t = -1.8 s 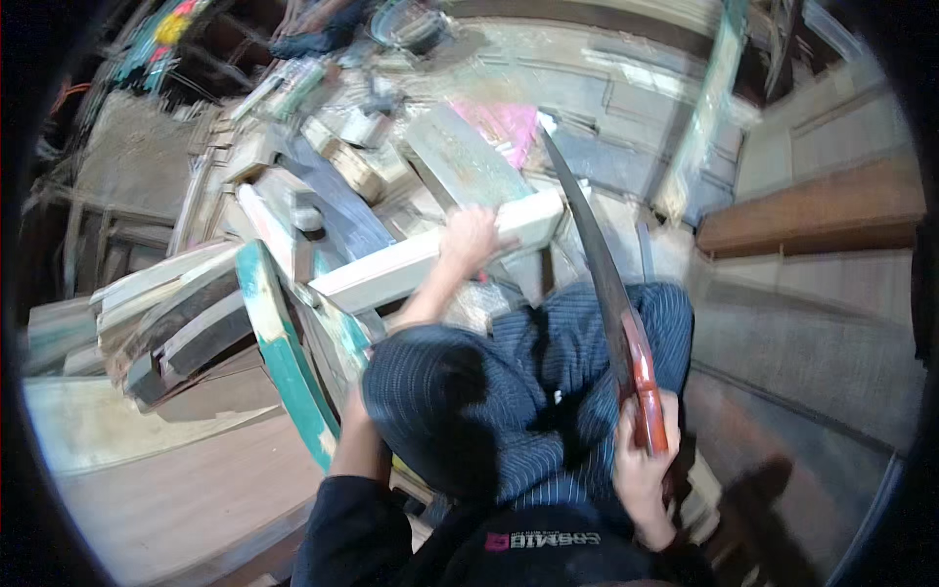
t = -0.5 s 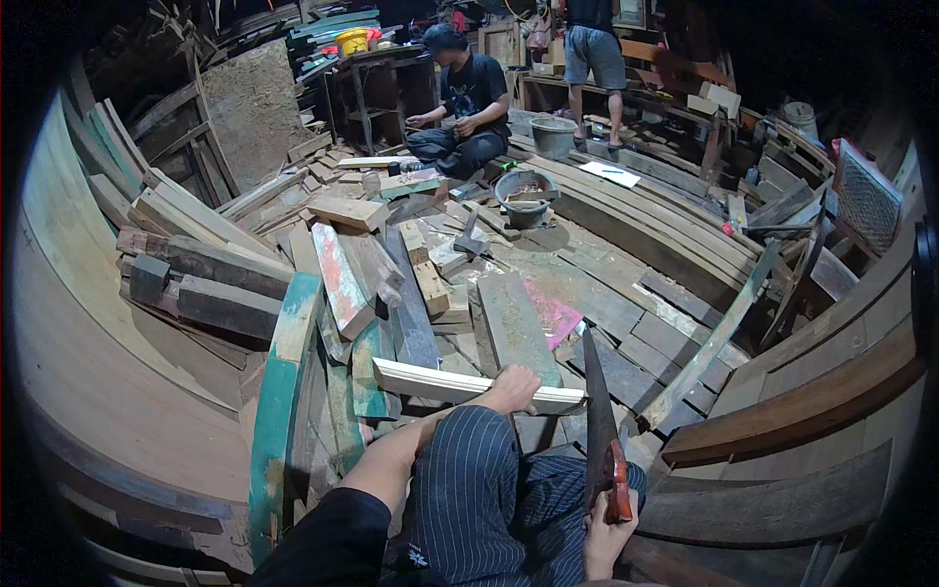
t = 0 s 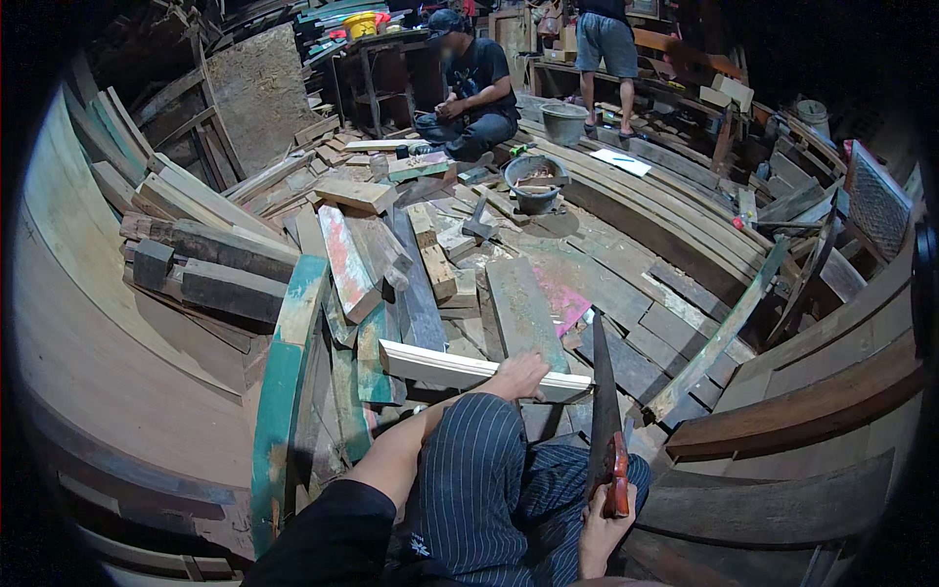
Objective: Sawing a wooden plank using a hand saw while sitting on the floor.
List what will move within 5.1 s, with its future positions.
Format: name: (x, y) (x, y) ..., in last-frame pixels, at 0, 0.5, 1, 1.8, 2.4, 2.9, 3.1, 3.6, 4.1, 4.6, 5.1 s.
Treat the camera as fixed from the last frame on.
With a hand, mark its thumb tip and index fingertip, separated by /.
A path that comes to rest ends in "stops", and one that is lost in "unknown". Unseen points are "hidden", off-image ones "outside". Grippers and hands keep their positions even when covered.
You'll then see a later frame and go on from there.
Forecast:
left hand: (540, 399)/(539, 370) (560, 399)/(537, 376) (547, 407)/(556, 353) (551, 385)/(547, 366) (555, 387)/(544, 364) (554, 390)/(545, 368) (552, 388)/(545, 368) (552, 389)/(545, 368) (551, 388)/(545, 367) (550, 391)/(541, 369) (554, 388)/(551, 362)

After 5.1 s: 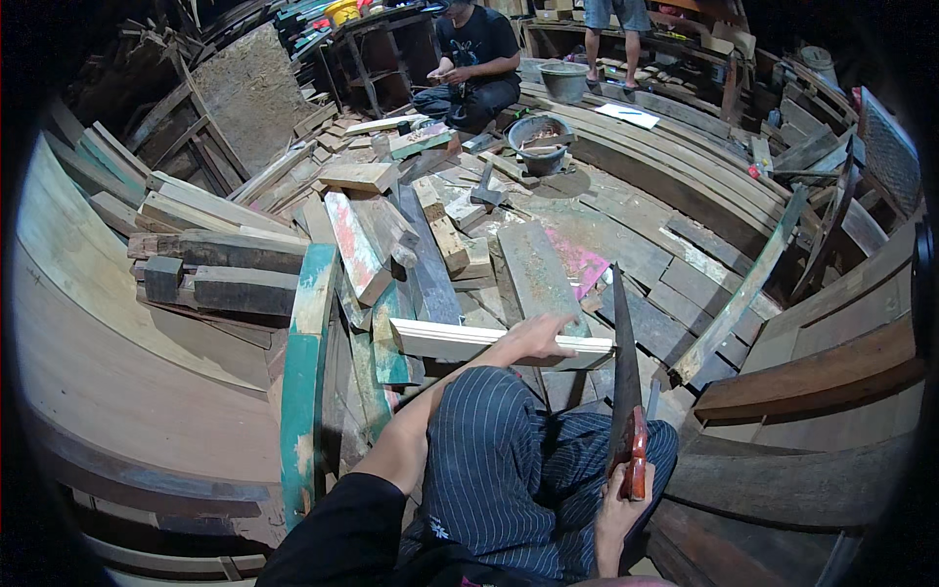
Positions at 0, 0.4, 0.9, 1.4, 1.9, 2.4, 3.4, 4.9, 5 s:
hand saw with red-brown handle: (628, 387) (628, 391) (641, 407) (640, 397) (647, 407) (644, 401) (675, 391) (645, 391) (646, 390)
left hand: (574, 354)/(570, 328) (558, 367)/(558, 340) (553, 358)/(550, 332) (554, 357)/(545, 330) (554, 358)/(547, 332) (553, 357)/(544, 328) (545, 354)/(538, 329) (552, 368)/(549, 339) (553, 368)/(549, 338)
right hand: (620, 466)/(624, 466) (619, 468)/(622, 466) (631, 476)/(643, 470) (622, 473)/(638, 463) (635, 473)/(642, 469) (627, 478)/(645, 468) (657, 449)/(666, 439) (634, 442)/(641, 442) (632, 439)/(641, 438)

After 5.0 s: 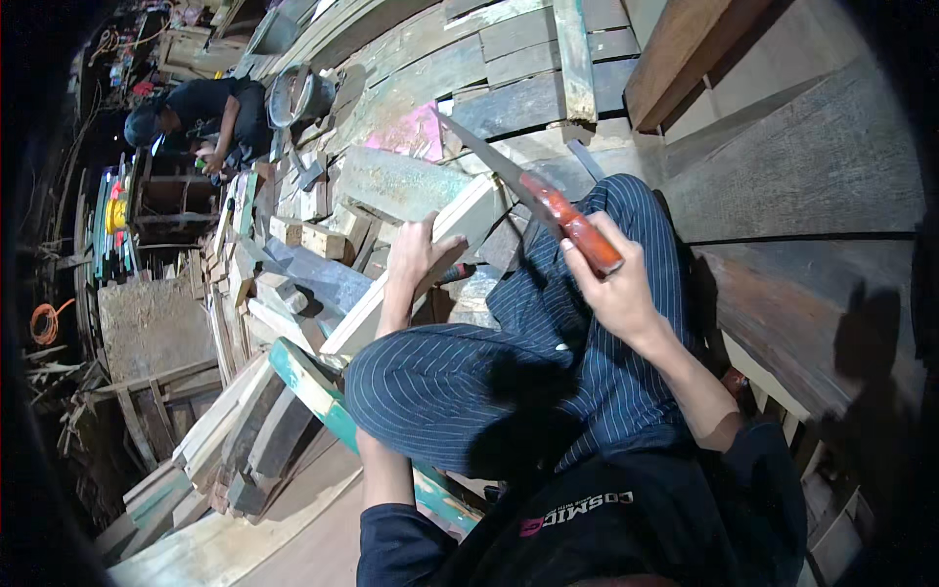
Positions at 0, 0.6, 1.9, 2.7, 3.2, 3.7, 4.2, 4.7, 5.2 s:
hand saw with red-brown handle: (528, 189) (512, 146) (550, 239) (533, 222) (556, 229) (538, 210) (516, 184) (500, 161) (551, 202)
pale wooden plank: (412, 264) (410, 255) (412, 250) (421, 248) (424, 255) stops
left hand: (465, 237)/(440, 217) (465, 235)/(434, 214) (463, 231)/(426, 219) (462, 217)/(426, 201) (481, 233)/(437, 191) stops
right hand: (568, 247)/(577, 236) (556, 229)/(572, 209) (609, 345)/(622, 327) (573, 308)/(583, 296) (612, 306)/(621, 299) (595, 264)/(596, 259) (571, 221)/(566, 216) (534, 194)/(533, 193) (615, 247)/(613, 249)

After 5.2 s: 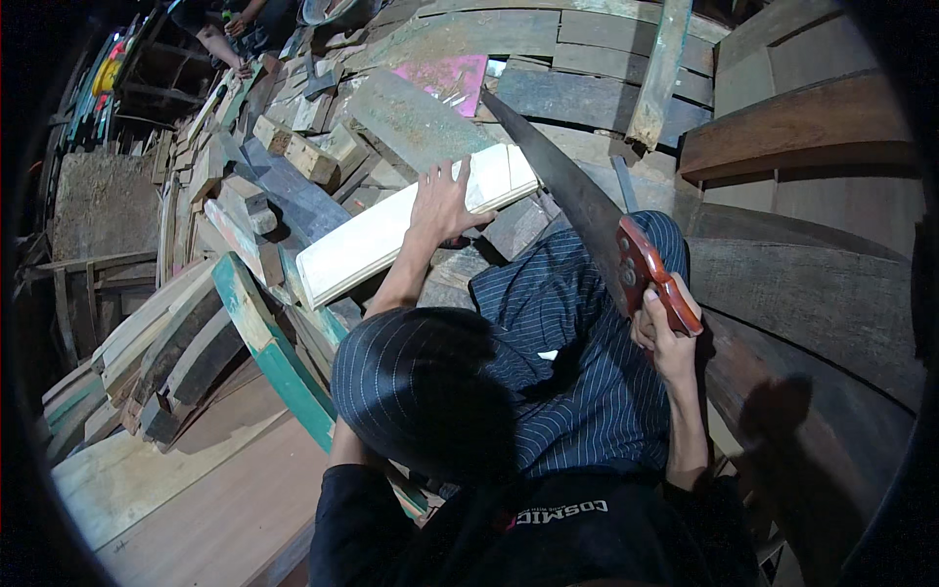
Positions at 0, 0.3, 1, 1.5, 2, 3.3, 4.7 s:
hand saw with red-brown handle: (597, 219) (552, 159) (567, 194) (564, 201) (567, 206) (572, 202) (584, 224)
left hand: (489, 217)/(463, 155) (495, 215)/(468, 152) (486, 216)/(458, 156) (487, 216)/(460, 155) (489, 216)/(461, 154) (488, 194)/(442, 182) (466, 212)/(449, 177)
right hand: (644, 289)/(642, 290) (581, 228)/(579, 221) (601, 266)/(594, 247) (603, 269)/(597, 251) (601, 281)/(596, 262) (601, 284)/(605, 290) (611, 333)/(618, 325)

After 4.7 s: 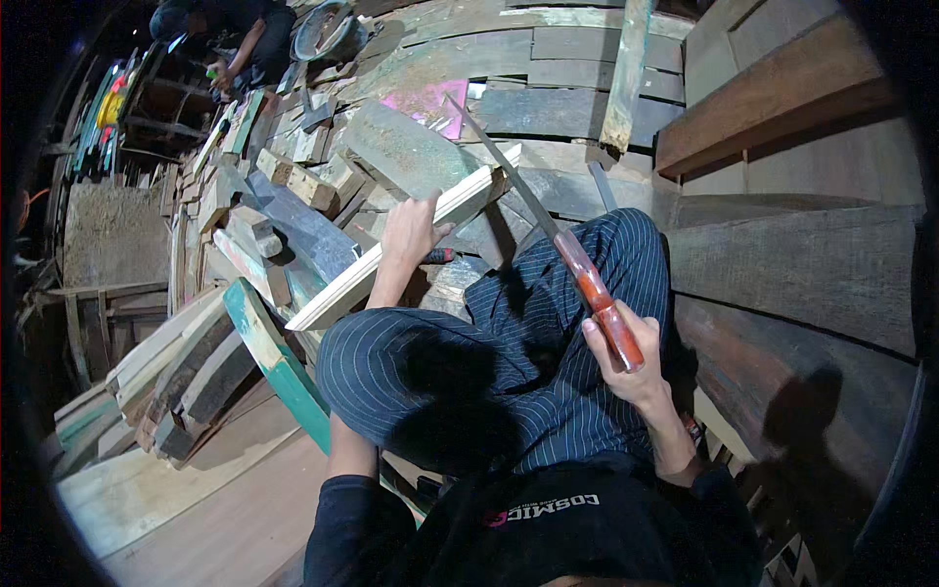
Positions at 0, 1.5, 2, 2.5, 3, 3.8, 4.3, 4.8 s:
hand saw with red-brown handle: (547, 225) (540, 257) (564, 253) (559, 253) (533, 251) (551, 240) (542, 246) (525, 205)
right hand: (583, 323)/(590, 315) (599, 388)/(613, 379) (613, 362)/(623, 344) (599, 371)/(602, 349) (556, 409)/(569, 332) (585, 353)/(586, 336) (576, 350)/(577, 329) (528, 291)/(533, 281)

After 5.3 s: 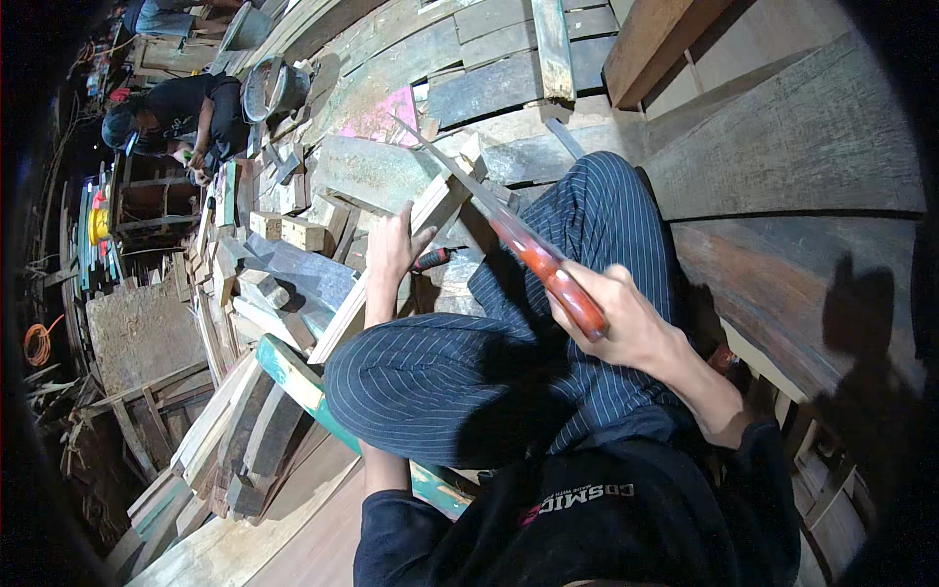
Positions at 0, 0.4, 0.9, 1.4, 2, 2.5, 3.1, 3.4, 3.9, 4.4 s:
hand saw with red-brown handle: (496, 214) (451, 174) (452, 162) (481, 207) (459, 181) (453, 170) (474, 186) (476, 188) (460, 170) (467, 173)
right hand: (554, 310)/(552, 285) (501, 255)/(502, 239) (496, 229)/(499, 216) (545, 304)/(540, 280) (512, 261)/(514, 246) (494, 247)/(495, 233) (522, 279)/(518, 256) (535, 277)/(533, 257) (513, 241)/(511, 228) (510, 256)/(510, 238)

